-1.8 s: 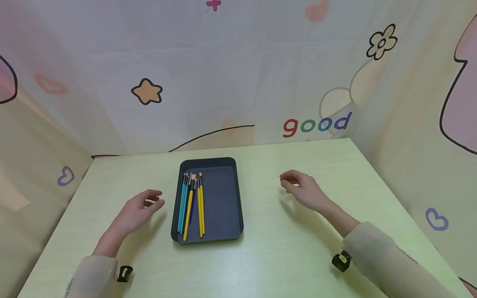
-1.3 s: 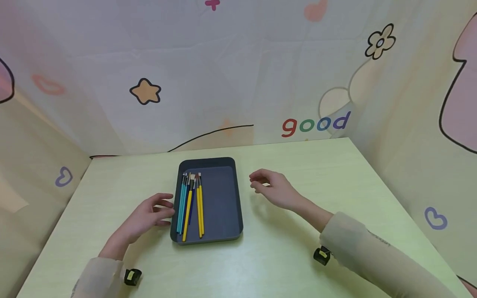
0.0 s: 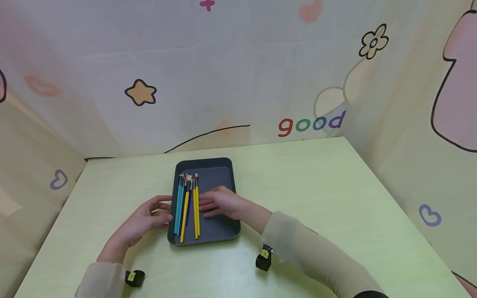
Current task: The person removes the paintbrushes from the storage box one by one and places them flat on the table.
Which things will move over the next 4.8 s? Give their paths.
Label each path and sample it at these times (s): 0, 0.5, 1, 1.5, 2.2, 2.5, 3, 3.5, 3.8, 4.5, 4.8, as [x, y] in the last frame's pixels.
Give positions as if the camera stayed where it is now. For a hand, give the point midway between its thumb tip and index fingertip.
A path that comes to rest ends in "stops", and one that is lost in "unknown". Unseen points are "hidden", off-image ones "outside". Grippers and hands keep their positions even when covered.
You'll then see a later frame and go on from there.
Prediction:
yellow paintbrush with narrow pale bristles: [198, 204] [189, 205] [185, 205] [181, 207] [180, 207] [179, 207] [182, 206] [190, 204] [195, 201] [212, 191] [219, 188]
yellow paintbrush with red-brown bristles: [195, 207] [187, 207] [182, 207] stops
right hand: [206, 194] [197, 197] [194, 199] [189, 200] [190, 196] [187, 198] [186, 202] [194, 198] [199, 196] [215, 185] [221, 183]

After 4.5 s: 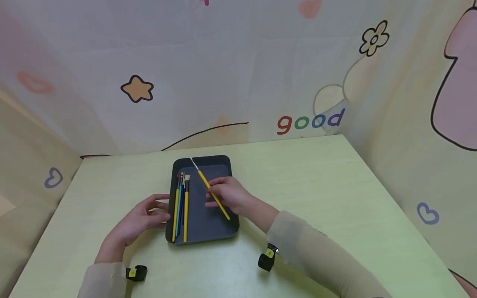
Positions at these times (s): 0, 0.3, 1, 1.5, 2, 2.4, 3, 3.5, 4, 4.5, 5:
yellow paintbrush with narrow pale bristles: [210, 190] [217, 187] [242, 185] [272, 183] [290, 181] [297, 182] stops
right hand: [213, 184] [219, 181] [242, 180] [271, 178] [287, 176] [294, 177] [297, 176] [275, 172] [239, 176] [209, 190] [194, 197]

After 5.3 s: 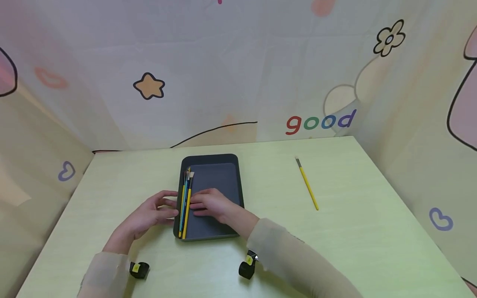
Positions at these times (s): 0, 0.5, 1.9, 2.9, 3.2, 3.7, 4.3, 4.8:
dark blue paintbrush: [186, 203] [185, 203] [195, 196] [221, 190] [237, 187] [266, 185] [287, 184] [295, 183]
wide yellow paintbrush: [188, 205] [184, 206] [199, 205] stops
right hand: [197, 195] [192, 198] [199, 193] [225, 190] [240, 188] [266, 185] [285, 184] [293, 182]

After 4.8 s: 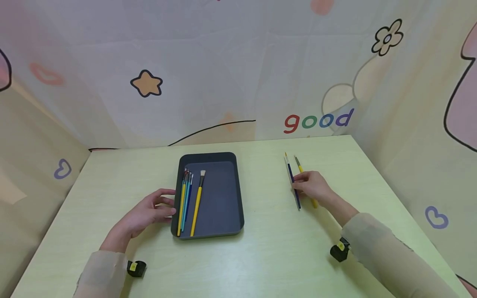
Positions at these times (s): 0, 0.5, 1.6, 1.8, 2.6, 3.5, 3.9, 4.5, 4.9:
wide yellow paintbrush: [198, 203] [198, 203] [198, 203] [198, 203] [198, 203] [198, 203] [189, 204] [182, 204] [182, 204]
right hand: [291, 180] [292, 180] [287, 174] [276, 173] [237, 174] [207, 191] [198, 192] [189, 195] [188, 195]

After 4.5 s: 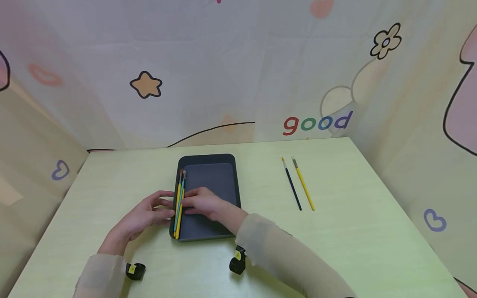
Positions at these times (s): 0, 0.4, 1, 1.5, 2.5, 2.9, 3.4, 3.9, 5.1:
wide yellow paintbrush: [181, 205] [181, 205] [185, 203] [189, 201] [219, 196] [239, 191] [262, 190] [274, 189] [280, 186]
right hand: [188, 196] [187, 197] [190, 195] [193, 192] [221, 187] [239, 183] [260, 182] [273, 181] [280, 177]

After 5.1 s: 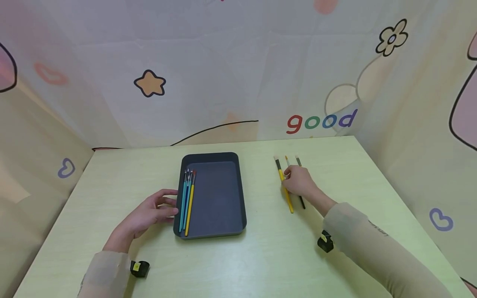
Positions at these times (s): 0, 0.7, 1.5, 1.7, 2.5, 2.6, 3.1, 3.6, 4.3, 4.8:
right hand: [284, 176] [263, 172] [226, 184] [217, 189] [196, 193] [196, 193] stops

